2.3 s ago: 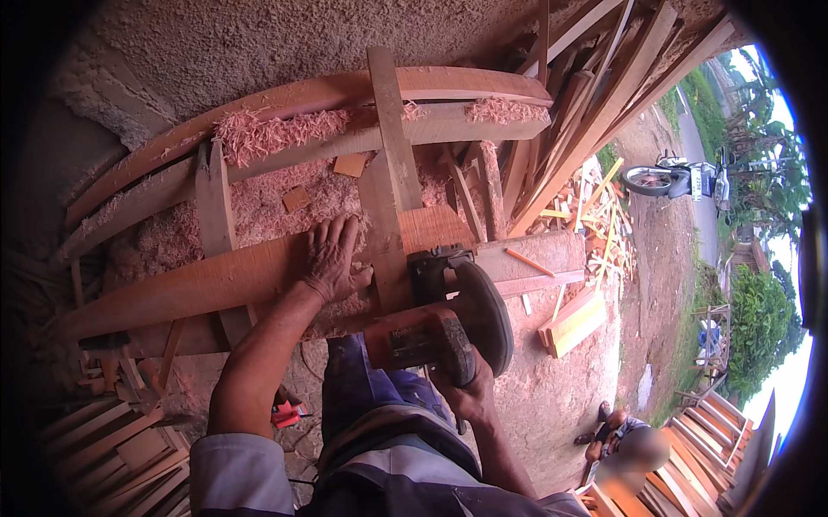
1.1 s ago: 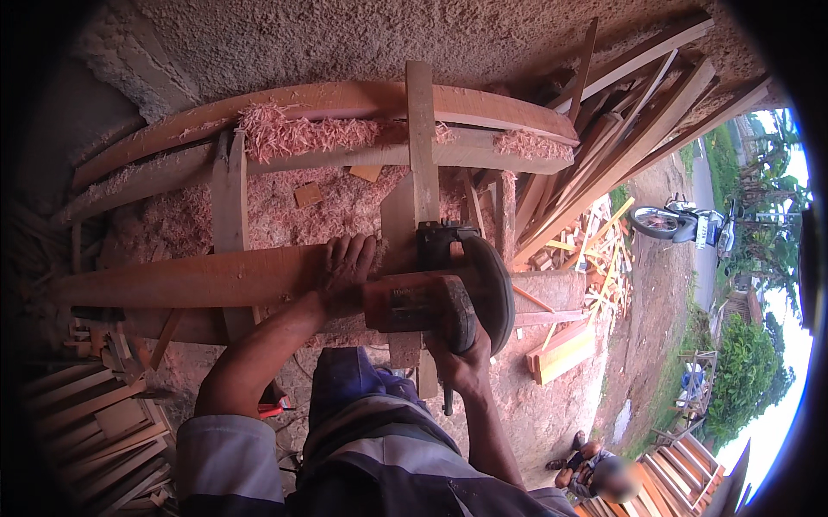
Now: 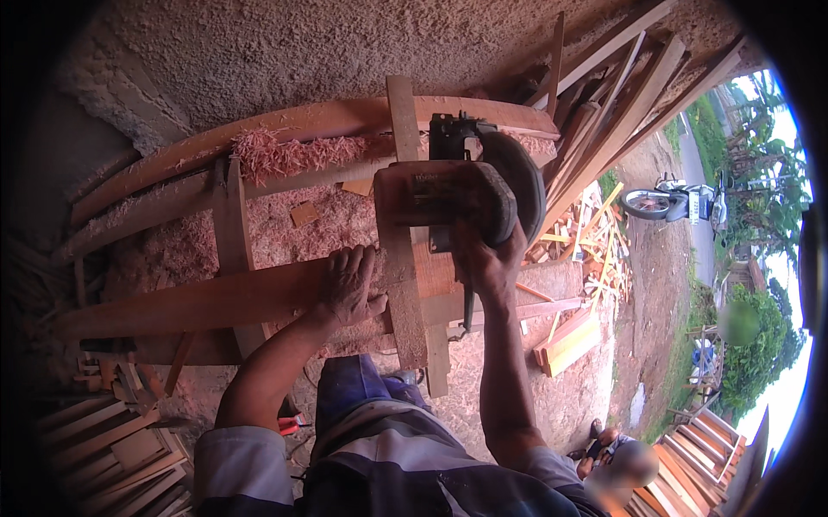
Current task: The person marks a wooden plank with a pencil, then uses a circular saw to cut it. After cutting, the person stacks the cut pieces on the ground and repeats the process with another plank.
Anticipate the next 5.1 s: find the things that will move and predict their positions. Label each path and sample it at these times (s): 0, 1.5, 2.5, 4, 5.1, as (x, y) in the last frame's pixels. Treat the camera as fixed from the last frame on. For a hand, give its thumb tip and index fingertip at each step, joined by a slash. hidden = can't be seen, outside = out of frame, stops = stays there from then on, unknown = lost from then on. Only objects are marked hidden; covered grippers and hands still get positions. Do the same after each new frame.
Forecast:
circular saw: (463, 194) (492, 348) (479, 350) stops
long wide reddish plank: (259, 295) hidden hidden (213, 300) (253, 301)
braced wooden try square: (402, 291) (335, 240) (335, 240) (389, 269) (298, 146)
left hand: (380, 297)/(368, 247) (349, 275)/(324, 219) (349, 278)/(324, 221) (225, 277)/(215, 257) (128, 325)/(135, 322)
right hand: (461, 226)/(474, 206) (462, 355)/(464, 349) (422, 359)/(422, 357) (412, 315)/(414, 281) (476, 256)/(494, 253)

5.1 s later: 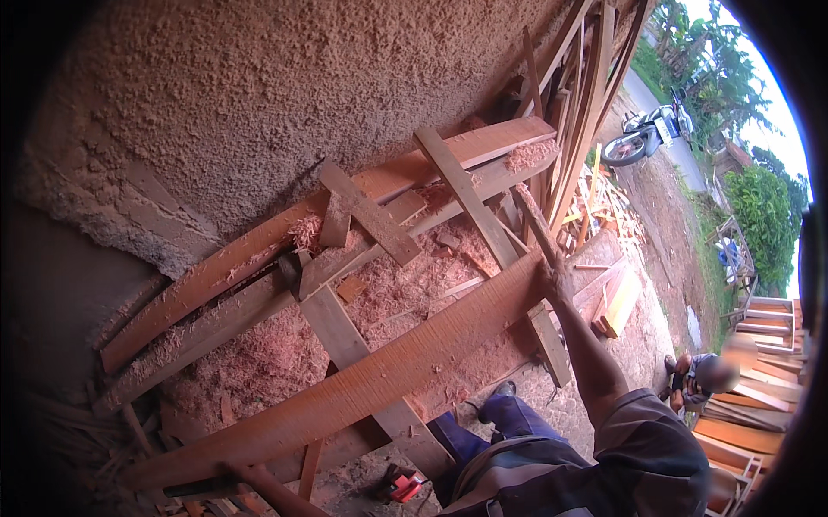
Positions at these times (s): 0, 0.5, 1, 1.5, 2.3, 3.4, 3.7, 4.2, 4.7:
long wide reddish plank: (375, 381) (409, 352) (443, 313) (423, 320) (341, 351) (322, 354) stops
thin wooden strip: (310, 468) (310, 468) (310, 468) (310, 468) (310, 468) (310, 468) (304, 452) (296, 475) (246, 477)
left hand: (220, 457)/(223, 452) (235, 450)/(242, 437) (326, 387)/(334, 370) (289, 401)/(298, 382) (304, 428)/(289, 429) (311, 444)/(290, 438) (319, 452)/(310, 451) (329, 486)/(327, 484) (280, 440)/(290, 440)
right hand: (543, 259)/(552, 251) (570, 225)/(578, 218) (555, 236)/(561, 221) (528, 257)/(534, 238) (519, 250)/(524, 228) (516, 246)/(524, 225) unknown

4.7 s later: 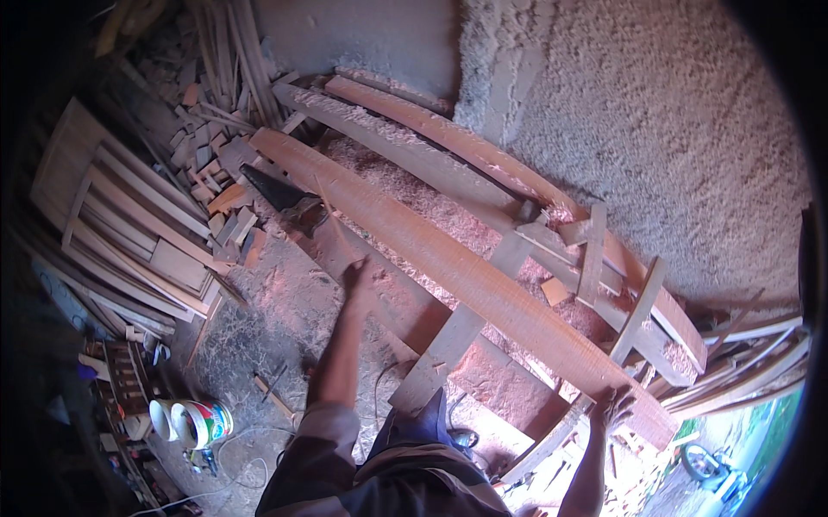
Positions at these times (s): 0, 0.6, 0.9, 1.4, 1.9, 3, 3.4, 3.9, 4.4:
long wide reddish plank: (453, 269) (444, 266) (469, 310) (529, 354) (586, 381) stops
thin wooden strip: (339, 230) (392, 257) (411, 301) (363, 288) (615, 416) (626, 430) stops
orange pencil: (613, 461) (613, 461) (613, 461) (613, 461) (609, 449) (659, 440) (658, 443) (658, 436) (663, 432)
left hand: (370, 257)/(370, 267) (408, 248)/(409, 254) (384, 256)/(387, 259) (359, 252)/(359, 254) (568, 390)/(580, 372) (588, 403)/(601, 393) (582, 408)/(594, 397) (581, 405)/(593, 396) (588, 407)/(596, 393)
right hand: (612, 387)/(629, 388) (614, 390)/(629, 388) (594, 404)/(608, 392) (583, 406)/(605, 397) (604, 462)/(612, 452) (649, 430)/(649, 438) stops

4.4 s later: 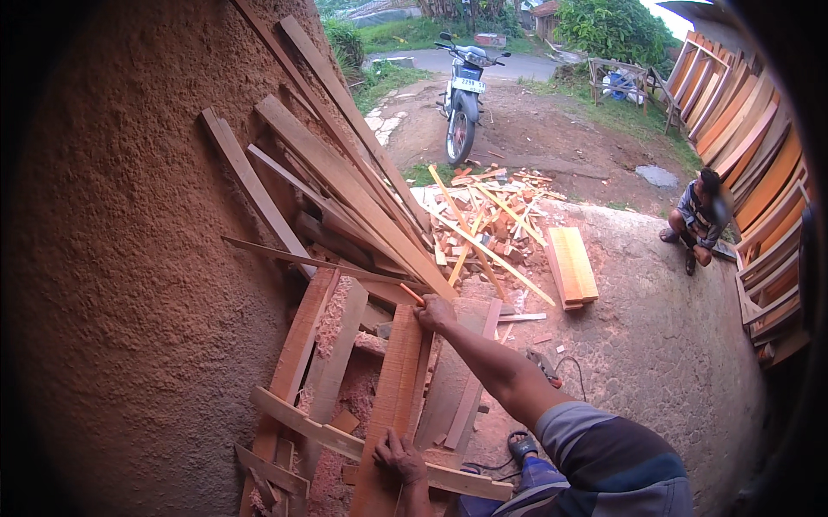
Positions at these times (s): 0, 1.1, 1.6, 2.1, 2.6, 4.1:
thin wooden strip: (413, 390) (417, 385) (415, 388) (410, 389) (412, 389) (391, 393)
orange pencil: (413, 295) (425, 288) (418, 294) (404, 292) (406, 291) (380, 468)
left hand: (407, 434)/(391, 429) (412, 429)/(395, 422) (409, 435)/(393, 427) (393, 432)/(376, 422) (393, 430)/(375, 421) (397, 417)/(369, 409)
right hand: (413, 308)/(421, 305) (422, 296)/(427, 298) (419, 304)/(428, 302) (407, 304)/(417, 302) (409, 300)/(416, 298) (370, 478)/(376, 469)

